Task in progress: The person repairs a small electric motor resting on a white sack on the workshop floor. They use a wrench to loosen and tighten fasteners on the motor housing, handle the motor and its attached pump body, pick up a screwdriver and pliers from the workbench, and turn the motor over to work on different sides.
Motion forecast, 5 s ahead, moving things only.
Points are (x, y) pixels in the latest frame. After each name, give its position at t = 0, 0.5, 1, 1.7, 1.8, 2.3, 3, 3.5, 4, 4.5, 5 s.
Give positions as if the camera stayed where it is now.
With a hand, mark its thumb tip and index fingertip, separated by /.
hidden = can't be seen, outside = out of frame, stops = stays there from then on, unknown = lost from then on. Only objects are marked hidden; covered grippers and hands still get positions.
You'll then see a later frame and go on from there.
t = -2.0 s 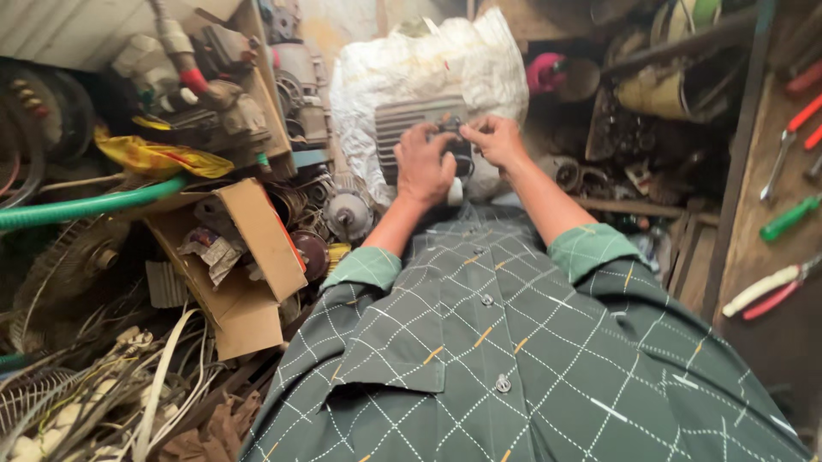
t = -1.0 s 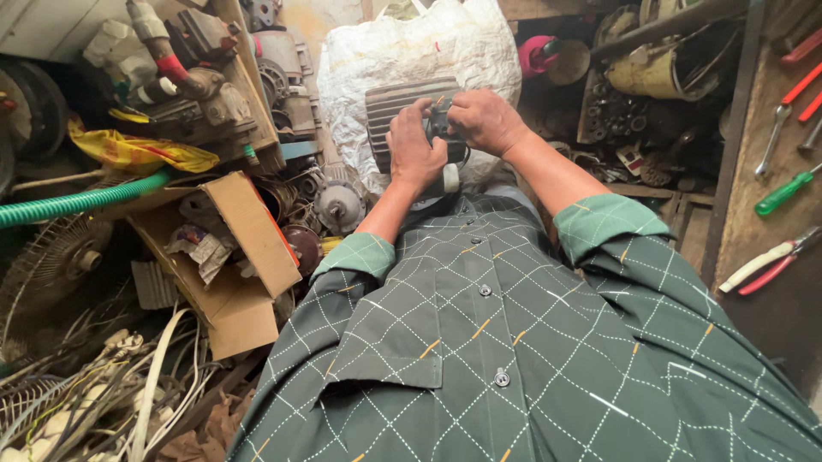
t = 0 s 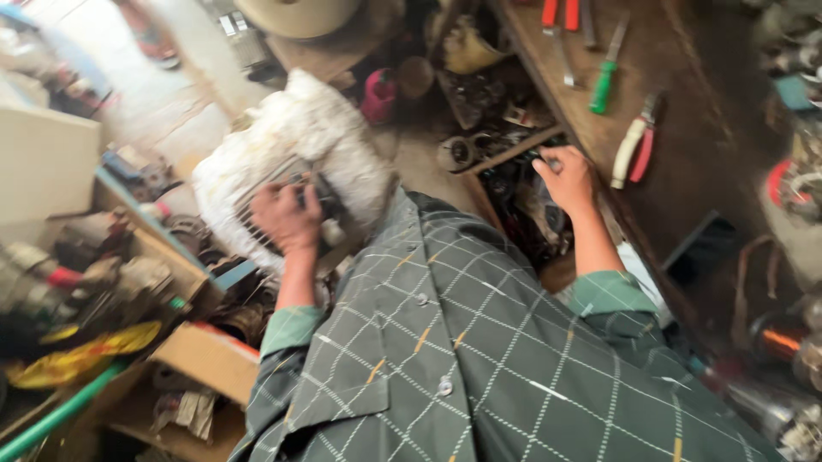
small silver open-ended wrench: (561, 58) (561, 58) (570, 72) (384, 206) (357, 226) (348, 216) (321, 177) (312, 161) (359, 196) (346, 188) (330, 178)
left hand: (311, 189)/(298, 191) (320, 204)/(312, 207) (326, 213)/(313, 207) (318, 227)/(301, 207) (315, 226)/(298, 207) (315, 224)/(303, 210) (311, 220)/(300, 205) (316, 206)/(297, 190) (321, 206)/(304, 201) (316, 204)/(309, 197) (315, 214)/(306, 204)
right hand: (536, 166)/(542, 158) (590, 107)/(598, 101) (563, 100)/(575, 84) (376, 205)/(378, 212) (355, 215)/(359, 222) (334, 208)/(342, 216) (329, 174)/(329, 166) (324, 163)/(326, 159) (366, 199)/(362, 195) (344, 195)/(344, 186) (327, 198)/(327, 181)

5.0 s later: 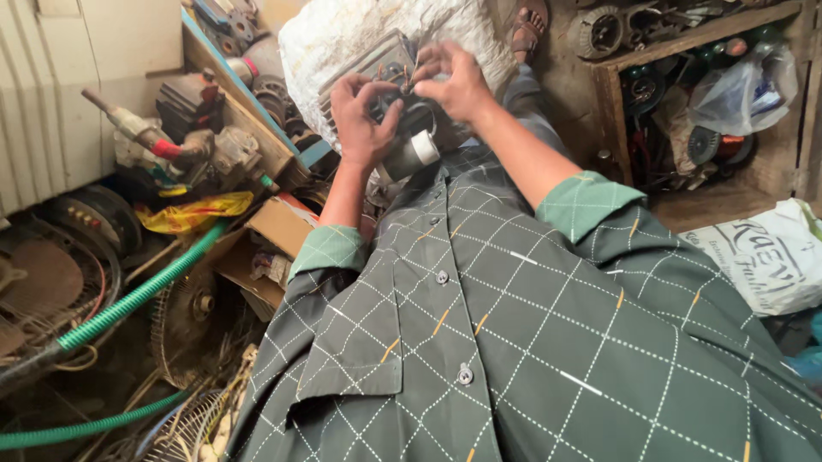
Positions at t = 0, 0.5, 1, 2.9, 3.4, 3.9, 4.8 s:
small silver open-ended wrench: (425, 54) (434, 42) hidden hidden (447, 43) (433, 48) (406, 57)
left hand: (400, 106)/(391, 90) (398, 108)/(391, 84) (379, 92)/(372, 69) unknown
right hand: (417, 83)/(421, 57) (410, 82)/(434, 61) (412, 111)/(399, 77) (443, 58)/(448, 59) (441, 54)/(457, 43) unknown

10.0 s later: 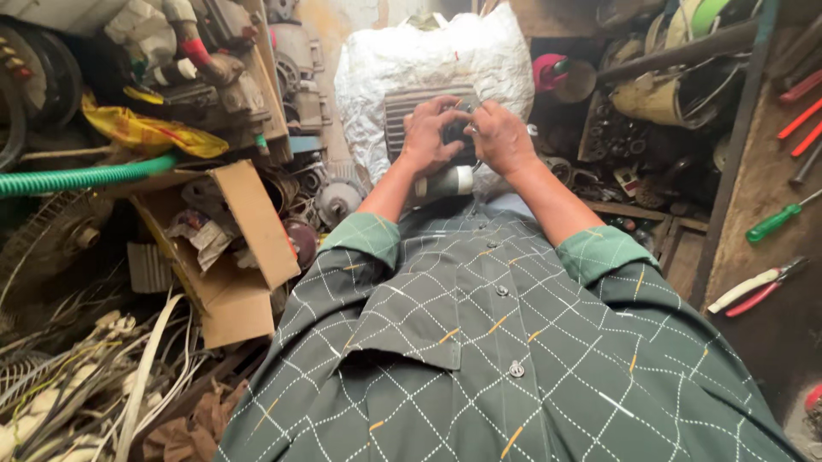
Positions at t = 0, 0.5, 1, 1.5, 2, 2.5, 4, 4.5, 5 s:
small silver open-ended wrench: hidden hidden (487, 130) (485, 132) (483, 133) (492, 124) (639, 193) (745, 284) (759, 252)
left hand: (461, 148)/(468, 119) (463, 146)/(469, 118) (465, 145)/(471, 116) (464, 147)/(469, 117) (465, 148)/(464, 112) (467, 148)/(465, 111) (454, 121)/(439, 120) (422, 120)/(408, 127) (437, 135)/(447, 121)
right hand: (468, 132)/(477, 123) (471, 130)/(476, 121) (469, 134)/(480, 123) (471, 129)/(477, 121) (476, 132)/(476, 124) (474, 128)/(477, 120) (620, 179)/(621, 179) (742, 259)/(745, 266) (721, 233)/(737, 231)

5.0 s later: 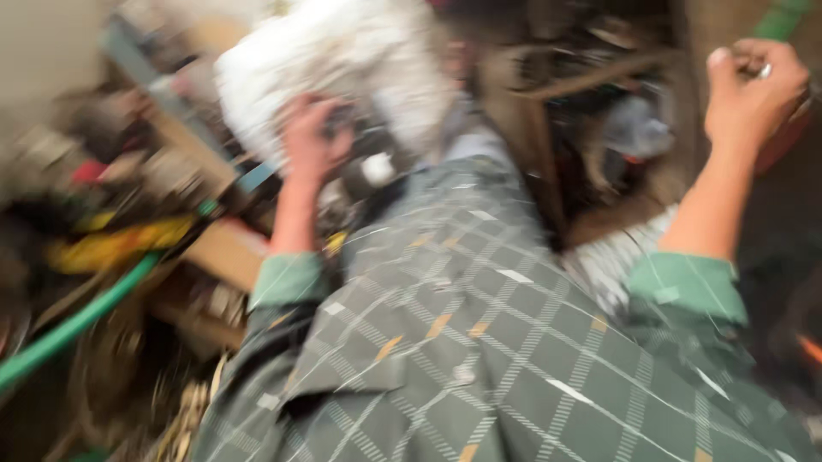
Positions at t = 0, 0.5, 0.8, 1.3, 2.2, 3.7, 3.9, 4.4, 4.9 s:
small silver open-ended wrench: (763, 71) (507, 93) (387, 104) (390, 104) hidden (605, 191) (683, 221) outside (771, 141)
left hand: (344, 124)/(344, 105) (361, 113)/(357, 111) (364, 112)/(361, 110) (370, 112)/(364, 109) (362, 101)/(358, 100) (366, 121)/(355, 103) (368, 117)/(357, 96) (341, 134)/(341, 118) (378, 103)/(363, 97)
right hand: (709, 67)/(728, 56) (370, 117)/(368, 100) (373, 112)/(373, 101) (374, 108)/(369, 96) (371, 106)/(367, 94) (635, 127)/(633, 129) (732, 163)/(727, 168) outside outside

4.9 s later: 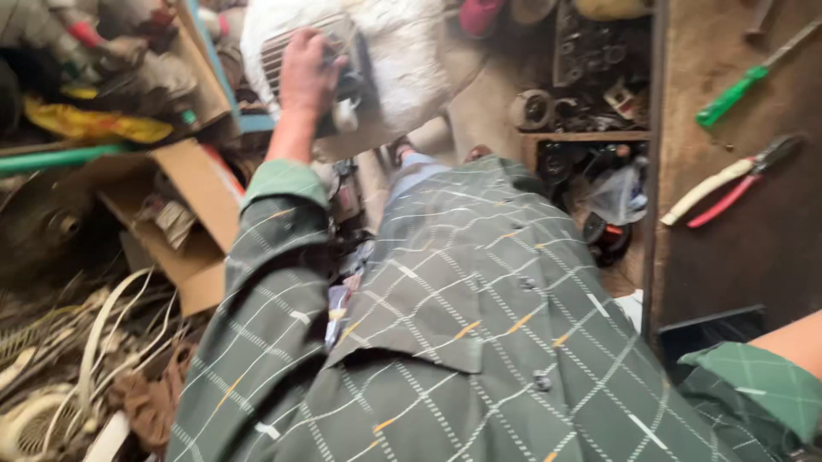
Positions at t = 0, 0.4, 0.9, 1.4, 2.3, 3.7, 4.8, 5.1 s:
small silver open-ended wrench: (709, 205) (624, 98) (390, 57) (387, 55) (372, 64) (373, 53) (386, 45) (387, 53)
left hand: (344, 54)/(330, 42) (339, 75)/(330, 54) (340, 77)/(314, 28) (341, 70)/(317, 26) (335, 68)/(315, 22) (328, 68)/(310, 20) (332, 55)/(308, 2) (332, 52)/(316, 0)
right hand: (806, 127)/(803, 132) (592, 96)/(591, 85) (366, 61)/(370, 57) (363, 55)/(377, 56) (363, 60)/(373, 75) (376, 52)/(378, 73) (357, 56)/(364, 43) (360, 71)/(363, 46)

